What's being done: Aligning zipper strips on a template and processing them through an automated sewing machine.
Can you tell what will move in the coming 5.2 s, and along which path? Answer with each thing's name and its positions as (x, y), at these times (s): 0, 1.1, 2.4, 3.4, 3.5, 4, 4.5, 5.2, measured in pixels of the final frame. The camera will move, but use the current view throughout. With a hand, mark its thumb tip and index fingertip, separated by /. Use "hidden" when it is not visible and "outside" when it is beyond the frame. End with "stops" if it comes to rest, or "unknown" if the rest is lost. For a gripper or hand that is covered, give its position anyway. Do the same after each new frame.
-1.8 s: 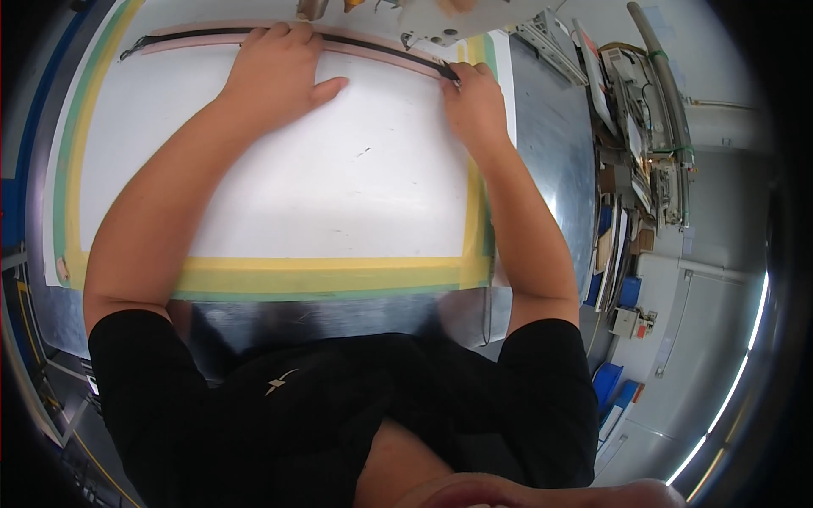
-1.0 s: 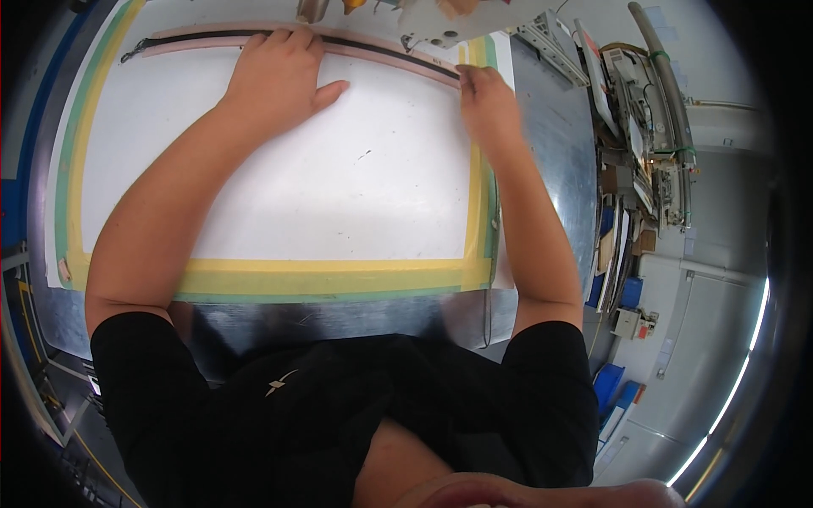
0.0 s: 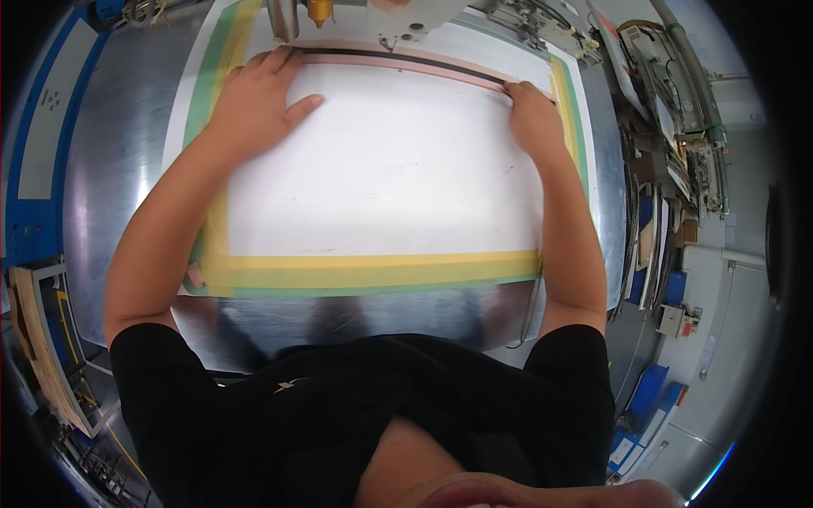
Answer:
black strap with metal clasp: (406, 58) (494, 79) (509, 90) (492, 78) (491, 78) (484, 76) (488, 78) (495, 80)
black thread snips: (512, 99) (425, 74) (418, 81) (418, 80) (420, 81) (418, 80) (422, 81) (436, 86)
left hand: (312, 95)/(300, 57) (368, 91)/(365, 54) (387, 100)/(380, 52) (390, 98)/(381, 51) (392, 99)/(381, 52) (394, 98)/(380, 50) (392, 98)/(379, 54) (399, 97)/(387, 57)
right hand: (521, 102)/(509, 89) (440, 79)/(438, 77) (431, 80)/(423, 75) (431, 81)/(422, 75) (432, 80)/(422, 74) (433, 79)/(422, 74) (430, 85)/(413, 65) (449, 89)/(429, 71)

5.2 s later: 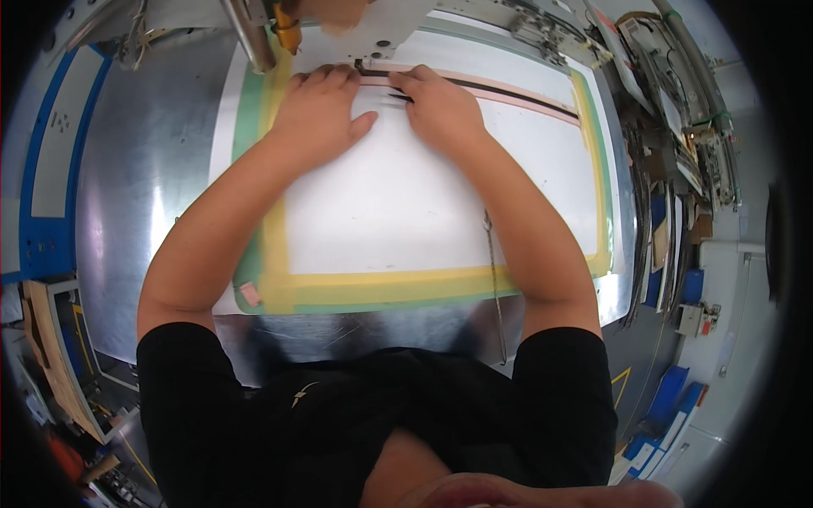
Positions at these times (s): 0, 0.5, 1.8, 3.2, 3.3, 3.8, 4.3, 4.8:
black strap with metal clasp: (467, 84) (440, 78) (402, 74) (305, 73) (305, 73) (293, 73) (270, 78) (221, 87)
black thread snips: (405, 98) (487, 104) (498, 109) (454, 101) (452, 101) (437, 105) (434, 111) (424, 107)
left hand: (365, 114)/(351, 74) (355, 113)/(337, 73) (373, 120)/(349, 73) (406, 124)/(373, 74) (406, 124)/(373, 74) (405, 127)/(376, 72) (333, 115)/(317, 79) (141, 114)/(124, 116)
right hand: (419, 99)/(397, 82) (490, 109)/(477, 87) (510, 112)/(494, 92) (461, 107)/(444, 83) (459, 107)/(442, 83) (440, 110)/(424, 88) (440, 115)/(427, 97) (439, 112)/(425, 102)

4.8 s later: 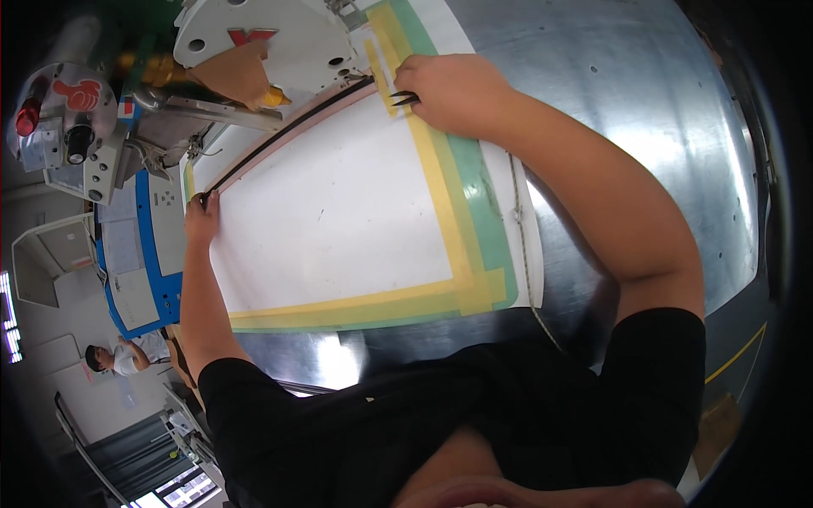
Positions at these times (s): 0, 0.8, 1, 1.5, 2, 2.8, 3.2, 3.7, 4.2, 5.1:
black strap with metal clasp: (269, 141) (274, 191) (292, 217) (296, 233) (288, 229) (211, 396) (228, 406) (315, 374) (340, 362) hidden
black thread snips: (409, 98) (416, 112) (399, 108) (357, 110) (427, 114) (444, 100) (449, 97) (452, 90) (458, 84) (462, 69)
left hand: (211, 193)/(200, 197) (194, 289)/(205, 296) (222, 321)/(233, 327) (229, 336)/(239, 342) (259, 276)/(244, 268) (178, 390)/(178, 388) (211, 405)/(213, 406) (288, 377)/(285, 376) (328, 370)/(325, 370) (356, 421)/(353, 426)
right hand: (424, 97)/(411, 90) (421, 116)/(409, 97) (400, 120)/(393, 98) (380, 108)/(367, 105) (428, 123)/(418, 105) (442, 104)/(428, 86) (443, 103)/(432, 84) (445, 96)/(433, 79) (450, 89)/(437, 71) (454, 80)/(442, 58)

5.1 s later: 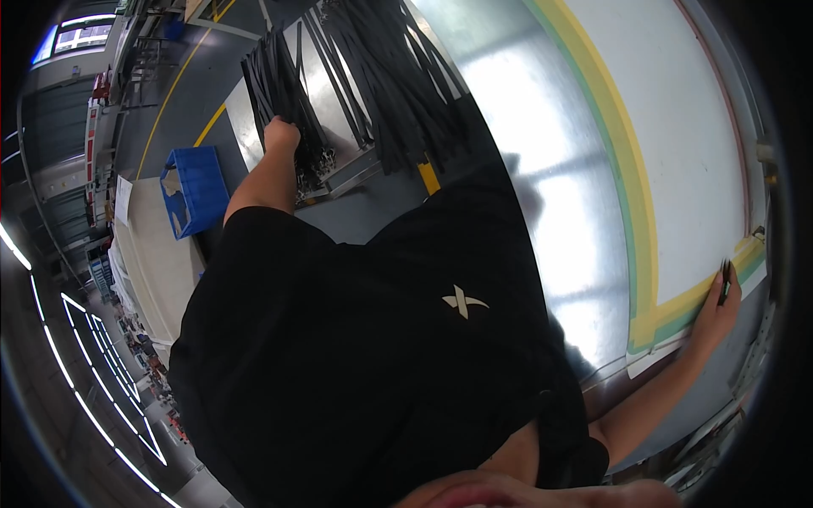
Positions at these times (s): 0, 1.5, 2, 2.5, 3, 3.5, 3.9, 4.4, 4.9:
black strap with metal clasp: hidden (317, 75) hidden (701, 200) (685, 301) (708, 318) (709, 326) (742, 300) (741, 299)
black thread snips: (725, 281) (721, 281) (715, 268) (687, 318) (661, 398) (695, 358) (710, 296) (738, 256) (737, 259)
left hand: (294, 125)/(282, 123) (341, 99)/(339, 104) outside (617, 211)/(632, 208) (682, 202)/(684, 197) (716, 238)/(722, 247) (724, 232)/(744, 213) (732, 198)/(741, 203) (732, 177)/(741, 200)
right hand: (723, 275)/(732, 265) (721, 275)/(730, 263) (712, 269)/(720, 256) (688, 315)/(713, 293) (665, 390)/(679, 376) (688, 339)/(712, 322) (708, 291)/(716, 274) (739, 257)/(744, 235) (742, 254)/(742, 235)

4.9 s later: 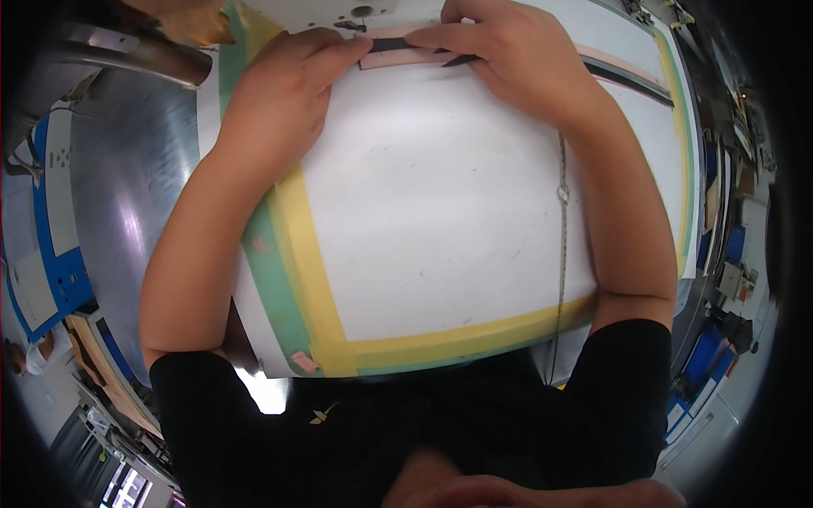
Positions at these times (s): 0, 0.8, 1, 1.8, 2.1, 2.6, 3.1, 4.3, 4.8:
black strap with metal clasp: (533, 53) (537, 59) (538, 48) (506, 41) (516, 42) (528, 44) (539, 46) (435, 117) (460, 103)
black thread snips: (462, 60) (459, 57) hidden hidden hidden hidden (676, 105) (357, 140) (370, 134)
left hand: (324, 71)/(361, 44) (322, 76)/(363, 42) (327, 79)/(361, 46) (348, 75)/(365, 40) (331, 77)/(354, 38) (320, 79)/(342, 41) (341, 80)/(359, 38) (303, 162)/(297, 118) (296, 161)/(289, 115)
right hand: (454, 46)/(421, 40) (443, 44)/(425, 31) (421, 29)/(439, 6) (504, 36)/(532, 7) (587, 56)/(615, 42) (662, 93)/(676, 89) (669, 102)/(666, 86) (361, 138)/(335, 114) (377, 137)/(334, 117)

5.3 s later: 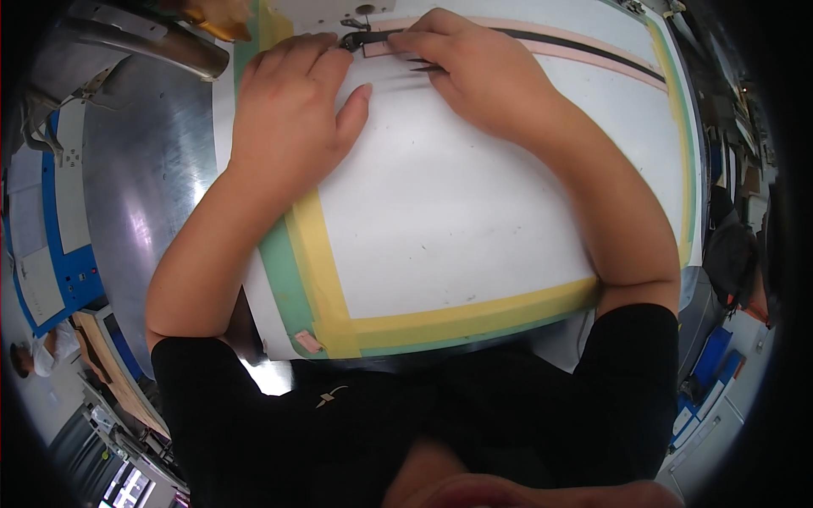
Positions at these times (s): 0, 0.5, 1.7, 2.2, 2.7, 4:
black thread snips: (429, 66) (429, 67) (430, 65) (422, 74) (453, 68) (544, 64)
left hand: (361, 91)/(348, 49) (371, 94)/(351, 36) (377, 95)/(353, 36) (381, 93)/(358, 40) (387, 94)/(368, 45) (459, 75)/(430, 30)
right hand: (439, 66)/(402, 49) (437, 68)/(401, 46) (433, 72)/(404, 45) (435, 65)/(402, 44) (471, 67)/(439, 43) (556, 71)/(533, 40)

